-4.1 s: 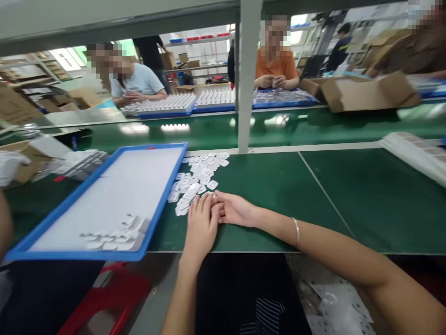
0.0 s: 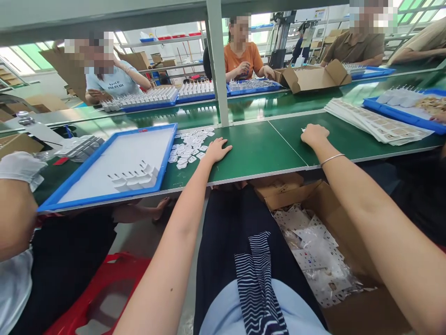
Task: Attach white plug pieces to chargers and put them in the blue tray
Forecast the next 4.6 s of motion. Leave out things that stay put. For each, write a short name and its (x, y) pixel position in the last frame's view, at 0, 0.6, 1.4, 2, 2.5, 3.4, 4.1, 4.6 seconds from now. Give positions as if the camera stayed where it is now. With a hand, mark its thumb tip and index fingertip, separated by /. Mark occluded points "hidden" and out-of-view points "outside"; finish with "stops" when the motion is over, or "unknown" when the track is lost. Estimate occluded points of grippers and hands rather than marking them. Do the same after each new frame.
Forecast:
white USB charger: (305, 131) (230, 137) (218, 129) (231, 130) (232, 131) stops
left hand: (231, 147)/(227, 141) (235, 144)/(231, 132) (231, 138)/(222, 126) (233, 140)/(235, 134) (236, 142)/(239, 135) (238, 143)/(240, 134) stops
right hand: (304, 136)/(307, 132) (226, 141)/(225, 123) (209, 159)/(211, 154) (237, 129)/(237, 131) (237, 134)/(237, 132) (237, 137)/(235, 133) (236, 137)/(236, 136) (235, 136)/(236, 137)

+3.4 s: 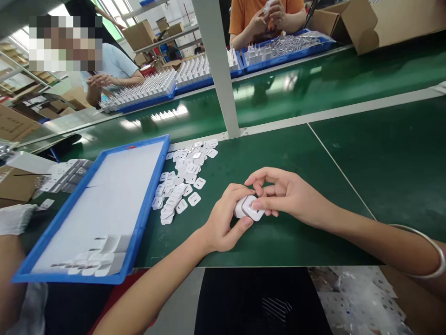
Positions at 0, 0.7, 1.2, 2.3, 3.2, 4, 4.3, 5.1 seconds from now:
white USB charger: (243, 207) (244, 211) (246, 210) (241, 210) hidden (111, 246) (110, 248) hidden
white square plug cover: (254, 207) (253, 212) (254, 211) (242, 208) hidden hidden hidden hidden
left hand: (255, 222)/(260, 198) (256, 227)/(264, 199) (257, 229)/(266, 199) (257, 222)/(252, 208) (115, 223)/(107, 223) (119, 242)/(124, 238) (116, 239)/(124, 235) (92, 267)/(94, 265)
right hand: (251, 210)/(249, 189) (250, 212)/(250, 196) (249, 211)/(250, 197) (256, 176)/(253, 196) (254, 189)/(254, 201) (256, 196)/(251, 199) stops

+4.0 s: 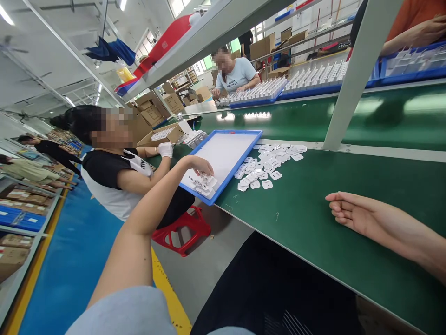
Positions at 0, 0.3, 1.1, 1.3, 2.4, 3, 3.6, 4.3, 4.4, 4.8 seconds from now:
left hand: (211, 179)/(211, 179) (212, 176)/(212, 178) (200, 182)/(198, 183) (203, 177)/(202, 180) (211, 176)/(216, 180) (211, 183)/(212, 179) (214, 172)/(217, 173) (210, 181)/(215, 181) (209, 182)/(215, 182) (209, 175)/(218, 175)

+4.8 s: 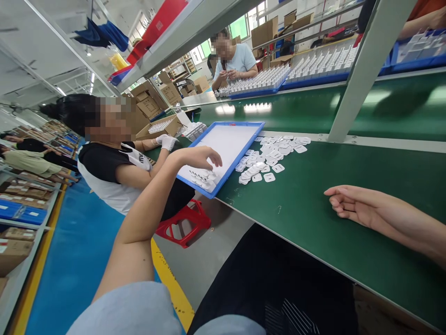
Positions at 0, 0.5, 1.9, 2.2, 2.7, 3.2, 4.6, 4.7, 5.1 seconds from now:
white USB charger: hidden hidden hidden hidden hidden hidden (259, 170) (269, 173) (270, 176)
white square plug cover: hidden hidden hidden hidden hidden hidden hidden (276, 165) (286, 164)
left hand: (210, 168)/(219, 168) (214, 170)/(212, 173) (310, 231)/(314, 211) (308, 231)/(314, 211) (295, 195)/(300, 183) (285, 184)/(285, 177) (269, 174)/(262, 162) (276, 177)/(272, 165) (280, 181)/(275, 169)

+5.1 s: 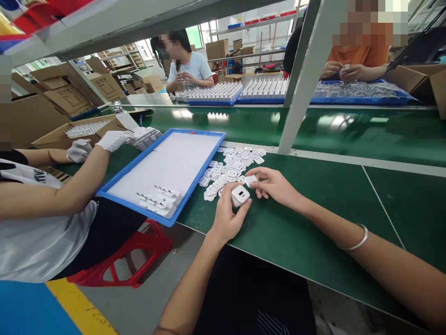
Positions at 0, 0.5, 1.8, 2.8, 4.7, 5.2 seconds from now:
white USB charger: (240, 195) (238, 198) (243, 205) (246, 205) (147, 191) (156, 191)
white square plug cover: (252, 181) (245, 197) (247, 205) (249, 205) hidden hidden
left hand: (249, 200)/(244, 187) (239, 204)/(247, 188) (243, 212)/(253, 194) (246, 213)/(257, 195) (170, 185)/(159, 188) (172, 185)/(166, 190)
right hand: (248, 183)/(247, 176) (245, 200)/(239, 190) (243, 211)/(249, 194) (244, 213)/(252, 197) unknown

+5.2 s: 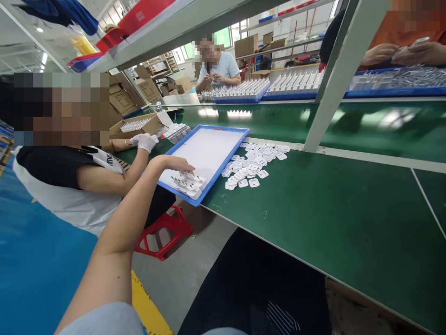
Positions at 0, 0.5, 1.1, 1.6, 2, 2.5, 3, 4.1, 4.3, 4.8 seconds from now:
white USB charger: hidden (358, 205) (241, 200) (237, 198) (248, 198) (257, 203) (255, 203) (256, 208) stops
white square plug cover: hidden hidden (253, 182) (258, 185) (270, 194) (266, 198) (264, 201) (264, 208) stops
left hand: (198, 171)/(193, 175) (271, 224)/(273, 193) (245, 206)/(239, 193) (246, 203)/(242, 190) (254, 206)/(252, 190) (263, 214)/(262, 195) (264, 215)/(263, 196) (267, 222)/(268, 201) stops

